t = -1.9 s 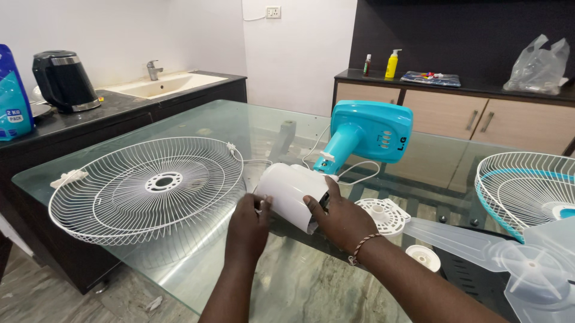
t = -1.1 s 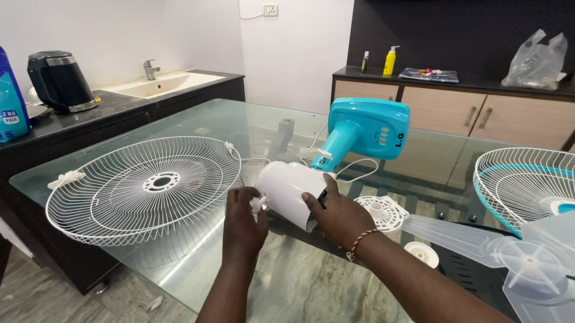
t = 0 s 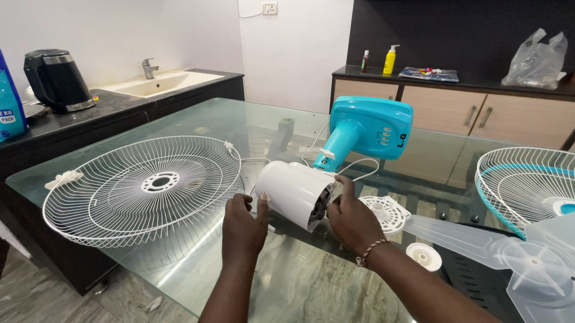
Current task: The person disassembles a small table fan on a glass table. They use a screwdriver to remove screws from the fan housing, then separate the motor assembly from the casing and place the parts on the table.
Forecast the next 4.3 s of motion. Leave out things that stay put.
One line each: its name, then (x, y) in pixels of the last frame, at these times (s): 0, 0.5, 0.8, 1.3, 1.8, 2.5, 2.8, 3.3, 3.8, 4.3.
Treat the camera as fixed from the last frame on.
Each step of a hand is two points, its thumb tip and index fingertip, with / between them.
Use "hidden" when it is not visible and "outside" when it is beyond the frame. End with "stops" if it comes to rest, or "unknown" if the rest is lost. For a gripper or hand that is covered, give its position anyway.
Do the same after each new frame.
turquoise fan stand with motor: (344, 141) (347, 140) (347, 141) (342, 139) (336, 150) (344, 134) (348, 113) (338, 115) (325, 121) (324, 119)
white plastic motor cover: (293, 192) (296, 190) (298, 191) (300, 192) (280, 184) (272, 188) (269, 193) (267, 201) (267, 196) (255, 183)
white tilt-locking wing knob: (327, 153) (327, 153) (327, 153) (327, 153) (329, 154) (342, 118) hidden hidden hidden hidden
left hand: (265, 197)/(251, 203) (308, 227)/(260, 173) (311, 238)/(257, 169) (312, 240)/(263, 170) (291, 214)/(245, 167) (253, 198)/(242, 187) (251, 207)/(240, 192) (248, 213)/(238, 204) (250, 195)/(242, 185) (343, 115)/(301, 98)
right hand: (331, 206)/(341, 178) (325, 213)/(337, 215) (332, 209)/(337, 214) (337, 211)/(340, 217) (347, 214)/(350, 219) (370, 173)/(372, 180) (394, 95)/(388, 108) (394, 50)/(391, 71) (358, 47)/(355, 62) (353, 41)/(353, 54)

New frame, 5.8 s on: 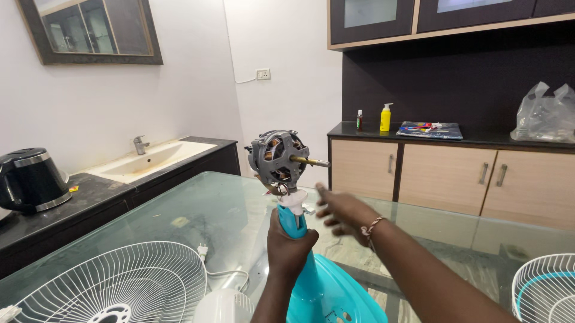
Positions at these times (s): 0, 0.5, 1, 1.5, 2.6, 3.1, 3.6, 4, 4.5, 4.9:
turquoise fan stand with motor: (298, 247) (300, 247) (299, 248) (303, 249) (303, 248) (302, 249) (302, 247) (303, 242) (300, 232) (301, 230)
left hand: (313, 232)/(297, 213) (314, 236)/(301, 210) (314, 221)/(280, 195) (315, 220)/(299, 194) (317, 225)/(298, 190) (314, 225)/(296, 193) (315, 225)/(293, 197) (316, 220)/(291, 196) (314, 221)/(283, 196) (315, 223)/(279, 191)
right hand: (318, 184)/(317, 208) (303, 199)/(307, 211) (306, 206)/(302, 203) (316, 214)/(310, 207) (313, 211)/(308, 199) (310, 211)/(306, 198) (309, 200)/(306, 204) (317, 204)/(311, 198) (314, 192)/(307, 201) (314, 215)/(309, 199)

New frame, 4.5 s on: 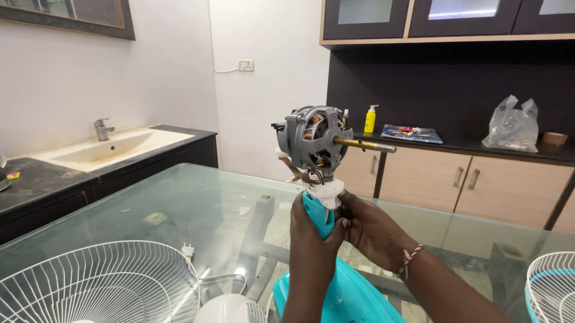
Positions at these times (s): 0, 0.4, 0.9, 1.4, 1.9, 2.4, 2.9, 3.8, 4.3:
white tilt-locking wing knob: (341, 210) (346, 208) hidden hidden hidden hidden hidden (353, 212) (353, 212)
left hand: (342, 221)/(304, 190) (345, 223)/(301, 184) (348, 224)/(310, 184) (349, 222)/(305, 184) (348, 226)/(317, 191) (350, 226)/(316, 194) (352, 230)/(319, 196) (355, 232)/(317, 196) (350, 241)/(321, 201)
right hand: (341, 187)/(327, 198) (341, 214)/(332, 195) (322, 123)/(329, 100) (346, 180)/(342, 120) (363, 218)/(381, 148) (353, 175)/(349, 117) (301, 137)/(311, 121) (301, 118)/(289, 128) (314, 115)/(306, 134)

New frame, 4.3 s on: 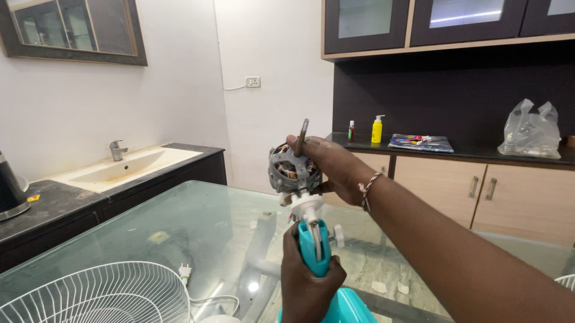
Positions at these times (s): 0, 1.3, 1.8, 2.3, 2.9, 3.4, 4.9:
turquoise fan stand with motor: (315, 249) (333, 241) (336, 243) (335, 245) (336, 250) (347, 249) (351, 251)
left hand: (335, 262)/(307, 220) (361, 249)/(311, 218) (356, 245)/(314, 217) (355, 246)/(311, 219) (334, 253)/(304, 230) (359, 254)/(332, 227) (369, 253)/(327, 225)
right hand: (292, 137)/(289, 154) (300, 139)/(287, 156) (281, 147)/(262, 157) (277, 144)/(265, 161) (284, 142)/(270, 159) (308, 147)/(294, 159) (378, 249)/(358, 250)

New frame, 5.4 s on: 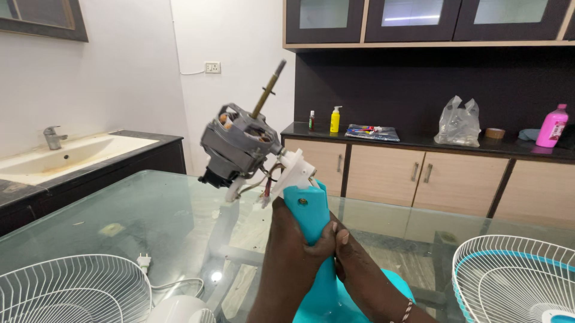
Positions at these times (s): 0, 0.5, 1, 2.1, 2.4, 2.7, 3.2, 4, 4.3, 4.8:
turquoise fan stand with motor: (313, 224) (324, 237) outside outside outside outside outside outside outside outside
white tilt-locking wing knob: hidden hidden hidden (380, 241) (393, 273) (371, 285) (325, 292) (304, 296) stops
left hand: (331, 228)/(299, 203) (374, 257)/(312, 200) outside/(341, 236) outside/(388, 283) outside outside outside (307, 322)/(299, 320) (305, 320)/(297, 318) (303, 316)/(294, 310)
right hand: (344, 227)/(321, 217) (378, 257)/(336, 220) outside/(389, 314) outside outside outside outside outside outside outside

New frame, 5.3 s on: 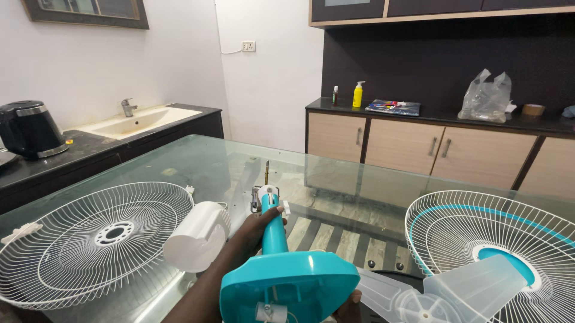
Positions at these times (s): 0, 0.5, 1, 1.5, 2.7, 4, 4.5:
turquoise fan stand with motor: (279, 256) (282, 256) (283, 268) (283, 287) (274, 290) stops
left hand: (280, 209)/(280, 219) (264, 204)/(273, 218) (211, 281)/(238, 275) outside/(233, 295) outside outside outside
right hand: (340, 263)/(312, 272) (352, 272)/(324, 271) (351, 295)/(331, 285) (336, 322)/(349, 293) outside outside outside

